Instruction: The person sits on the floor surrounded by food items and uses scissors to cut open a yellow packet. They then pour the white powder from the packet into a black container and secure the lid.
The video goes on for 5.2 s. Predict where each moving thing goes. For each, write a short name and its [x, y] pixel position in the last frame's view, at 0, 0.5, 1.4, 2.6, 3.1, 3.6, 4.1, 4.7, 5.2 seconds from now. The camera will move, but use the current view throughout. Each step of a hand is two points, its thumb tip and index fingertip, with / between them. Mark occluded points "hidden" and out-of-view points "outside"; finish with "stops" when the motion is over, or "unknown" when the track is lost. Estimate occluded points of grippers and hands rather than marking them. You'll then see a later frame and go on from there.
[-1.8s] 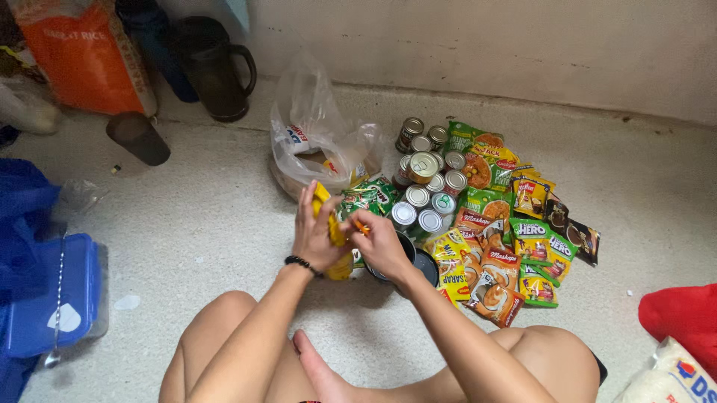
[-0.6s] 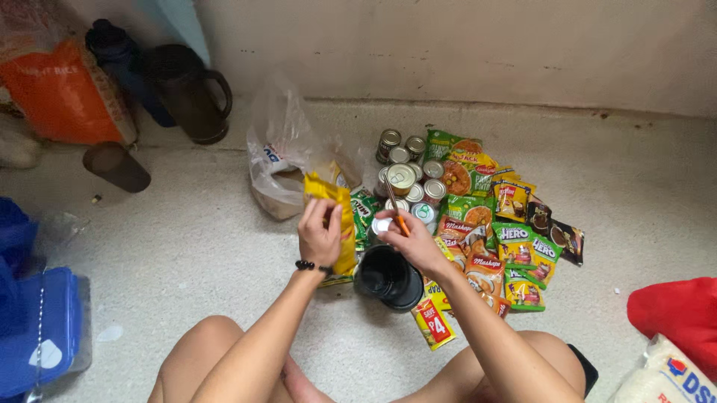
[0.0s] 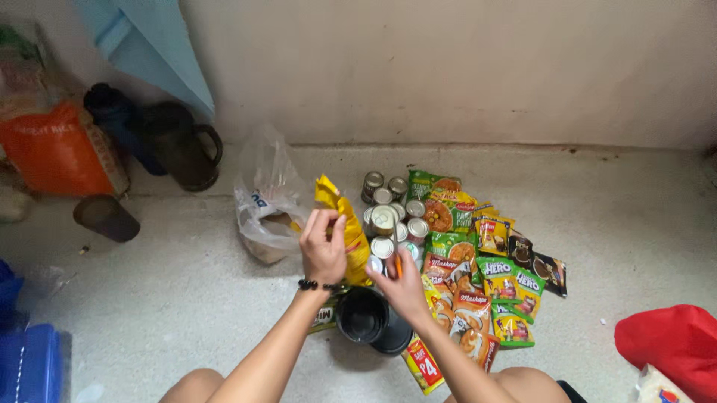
yellow Krem-Top creamer packet: [348, 231] [333, 229] [256, 218] [256, 273] [256, 273] [180, 311] [239, 254] [327, 284] [320, 294]
orange-handled scissors: [397, 257] [394, 305] [340, 255] [393, 221] [357, 221] [360, 216] [364, 241] [351, 263] [347, 279]
round black container: [362, 315] [359, 316] [313, 286] [356, 227] [335, 240] stops
bunch of green Milo sachets: [325, 312] [325, 312] [325, 312] [313, 287] [269, 313] [264, 322] stops
left hand: [341, 216]/[337, 216] [323, 214]/[320, 216] [235, 203]/[232, 207] [336, 286]/[341, 256] [297, 305]/[298, 277] [144, 310]/[106, 344] [224, 264]/[224, 253] [330, 281]/[329, 259] [316, 275]/[317, 266]
right hand: [368, 269]/[388, 262] [377, 310]/[390, 312] [330, 271]/[339, 267] [376, 225]/[385, 224] [352, 231]/[360, 225] [355, 223]/[362, 226] [338, 254]/[347, 244] [340, 272]/[339, 272] [334, 288]/[332, 284]

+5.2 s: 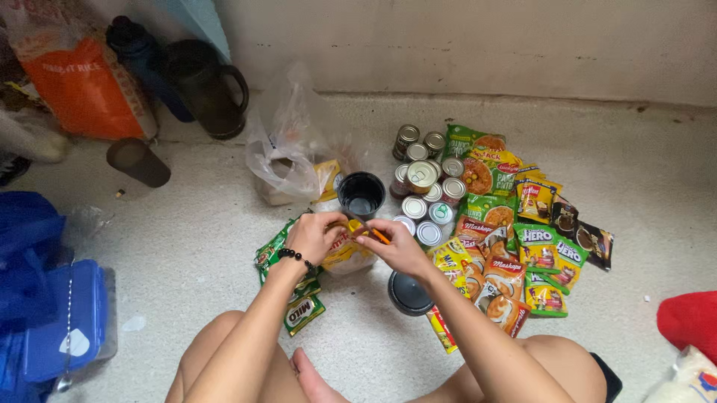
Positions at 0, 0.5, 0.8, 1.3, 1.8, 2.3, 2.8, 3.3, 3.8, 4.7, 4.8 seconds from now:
orange-handled scissors: [374, 233] [374, 221] [404, 216] [391, 245] [384, 244] [386, 247] [392, 250] [389, 244] [394, 246] [384, 247] [386, 246]
left hand: [343, 228]/[344, 218] [344, 235]/[347, 224] [340, 228]/[341, 218] [346, 223]/[345, 215] [347, 219]/[345, 213] [345, 226]/[349, 214] [355, 219]/[356, 213] [356, 231]/[360, 227] [356, 228]/[361, 223] [360, 234]/[364, 226] [360, 233]/[364, 226]
right hand: [361, 242]/[358, 237] [363, 230]/[363, 230] [400, 236]/[399, 209] [386, 257]/[388, 235] [373, 267]/[397, 239] [378, 265]/[391, 250] [383, 276]/[401, 245] [385, 273]/[393, 237] [390, 265]/[395, 245] [377, 266]/[388, 244] [377, 259]/[387, 245]

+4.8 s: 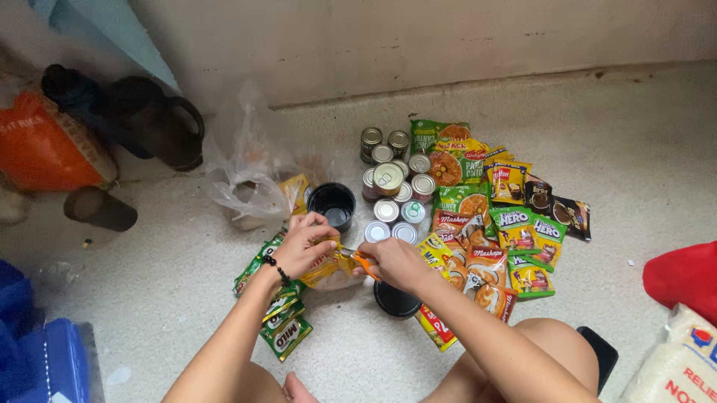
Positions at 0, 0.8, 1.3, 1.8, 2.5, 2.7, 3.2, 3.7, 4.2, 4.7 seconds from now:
yellow Krem-Top creamer packet: [330, 265] [322, 260] [322, 260] [322, 260] [309, 245] [313, 238] [353, 191] [370, 186] [383, 179] [372, 189]
orange-handled scissors: [357, 259] [371, 256] [403, 259] [399, 276] stops
small yellow packet corner scrap: hidden [317, 215] hidden hidden [374, 263] stops
left hand: [332, 248]/[335, 239] [316, 222]/[317, 216] [370, 269]/[375, 263] [334, 277]/[327, 265] [298, 264]/[293, 252] [309, 242]/[306, 241] [379, 191]/[355, 187] [369, 212]/[360, 209] [335, 229]/[315, 188] [347, 227]/[304, 184]
right hand: [351, 273]/[361, 256] [355, 273]/[369, 255] [403, 269]/[420, 267] [415, 282]/[416, 272] [308, 311]/[354, 248] [307, 292]/[352, 248] [386, 225]/[386, 205] [413, 194]/[381, 189] [423, 190]/[393, 188] [407, 186]/[409, 180]

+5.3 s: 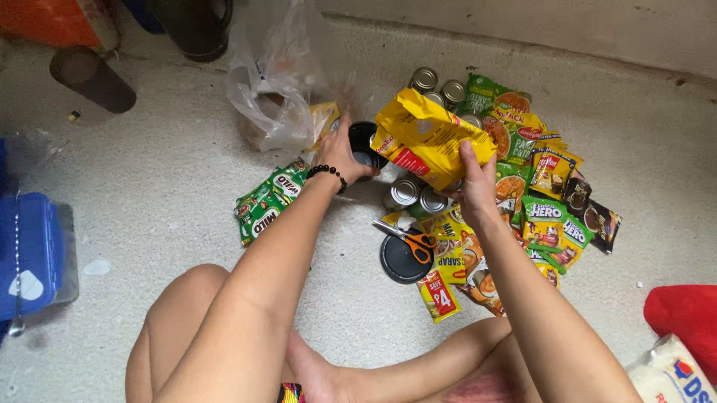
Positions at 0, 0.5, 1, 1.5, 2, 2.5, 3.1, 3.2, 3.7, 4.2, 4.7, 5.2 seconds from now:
yellow Krem-Top creamer packet: [431, 139] [432, 139] [432, 145] [422, 146] [413, 140] [406, 138] [400, 135] [399, 134] [401, 131] [399, 128] [406, 133] [391, 127]
round black container: [365, 147] [365, 145] [366, 146] [364, 148] [365, 156] stops
left hand: [376, 174]/[344, 114] [376, 173]/[345, 113] [379, 177]/[349, 118] [379, 178]/[348, 119] [379, 179]/[347, 119] [379, 180]/[347, 119] [379, 180]/[350, 123] [379, 180]/[348, 123] [379, 180]/[347, 121] [379, 180]/[353, 138] [378, 179]/[349, 121] [380, 178]/[348, 121]
right hand: [467, 144]/[472, 138] [467, 143]/[478, 135] [462, 144]/[477, 139] [449, 141]/[474, 126] [436, 135]/[464, 118] [430, 131]/[461, 111] [418, 129]/[450, 102] [417, 129]/[451, 102] [418, 126]/[452, 99] [419, 120]/[452, 95] [425, 128]/[455, 103] [407, 118]/[440, 87]

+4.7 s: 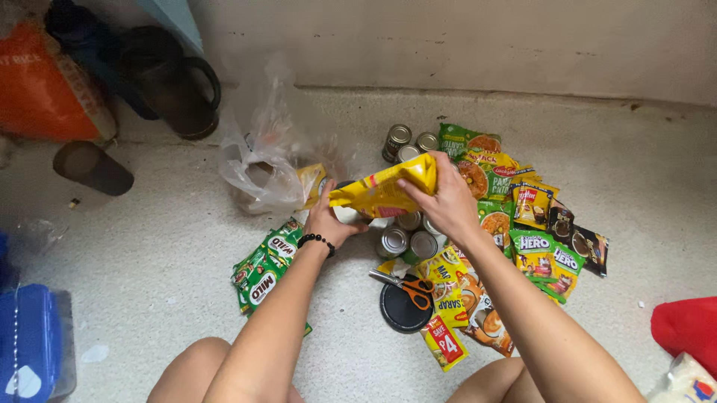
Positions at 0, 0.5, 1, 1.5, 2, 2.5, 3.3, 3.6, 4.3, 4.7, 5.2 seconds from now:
yellow Krem-Top creamer packet: [383, 188] [369, 185] [368, 182] [368, 182] [354, 183] [350, 182] [357, 180] [358, 184] [368, 191] stops
round black container: [351, 210] [352, 214] [351, 216] [353, 218] [349, 219] [350, 218] [346, 223] [350, 222] [344, 228] stops
left hand: [365, 231]/[331, 179] [367, 229]/[331, 179] [364, 231]/[324, 172] [358, 241]/[328, 175] [361, 239]/[315, 177] [362, 236]/[336, 199] [357, 244]/[345, 218] [363, 240]/[322, 181] [328, 205]/[328, 188] [327, 206]/[326, 188] [325, 212]/[325, 198]
right hand: [399, 183]/[424, 157] [382, 177]/[408, 145] [382, 176]/[407, 145] [381, 173]/[407, 142] [364, 179]/[387, 139] [356, 179]/[378, 135] [366, 173]/[391, 135] [369, 179]/[395, 138] [408, 194]/[417, 164] [427, 183]/[428, 176] [422, 178]/[423, 170]

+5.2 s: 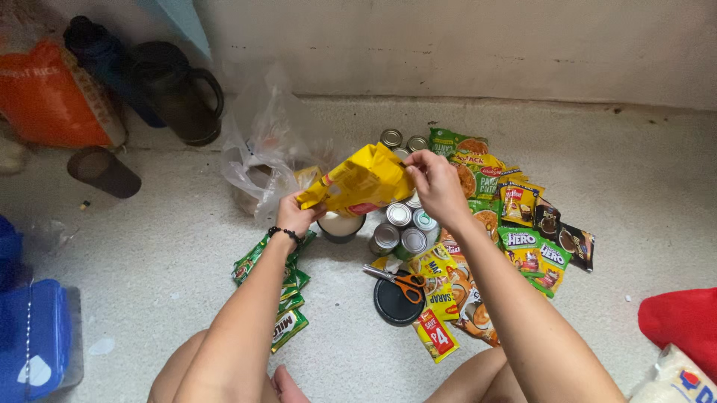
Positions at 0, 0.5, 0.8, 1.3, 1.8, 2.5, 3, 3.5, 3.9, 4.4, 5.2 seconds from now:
yellow Krem-Top creamer packet: [360, 181] [349, 175] [351, 175] [351, 177] [390, 188] [406, 192] [391, 194] [363, 178] [358, 178] [376, 176] [379, 179]
round black container: [341, 223] [341, 223] [341, 223] [341, 223] [345, 217] [350, 209] [342, 212] [340, 218] stops
left hand: [323, 208]/[322, 195] [322, 207]/[320, 194] [326, 206]/[325, 192] [327, 205]/[326, 192] [349, 229]/[330, 179] [354, 232]/[337, 181] [351, 215]/[331, 170] [316, 196]/[316, 182] [310, 198]/[311, 188] [324, 198]/[317, 175] [326, 199]/[324, 184]
right hand: [409, 169]/[411, 162] [398, 181]/[384, 140] [400, 181]/[385, 138] [394, 168]/[385, 139] [444, 185]/[441, 181] [455, 198]/[452, 191] [443, 185]/[440, 183] [403, 152]/[401, 145] [398, 143]/[398, 141] [427, 144]/[423, 145] [441, 161]/[434, 161]

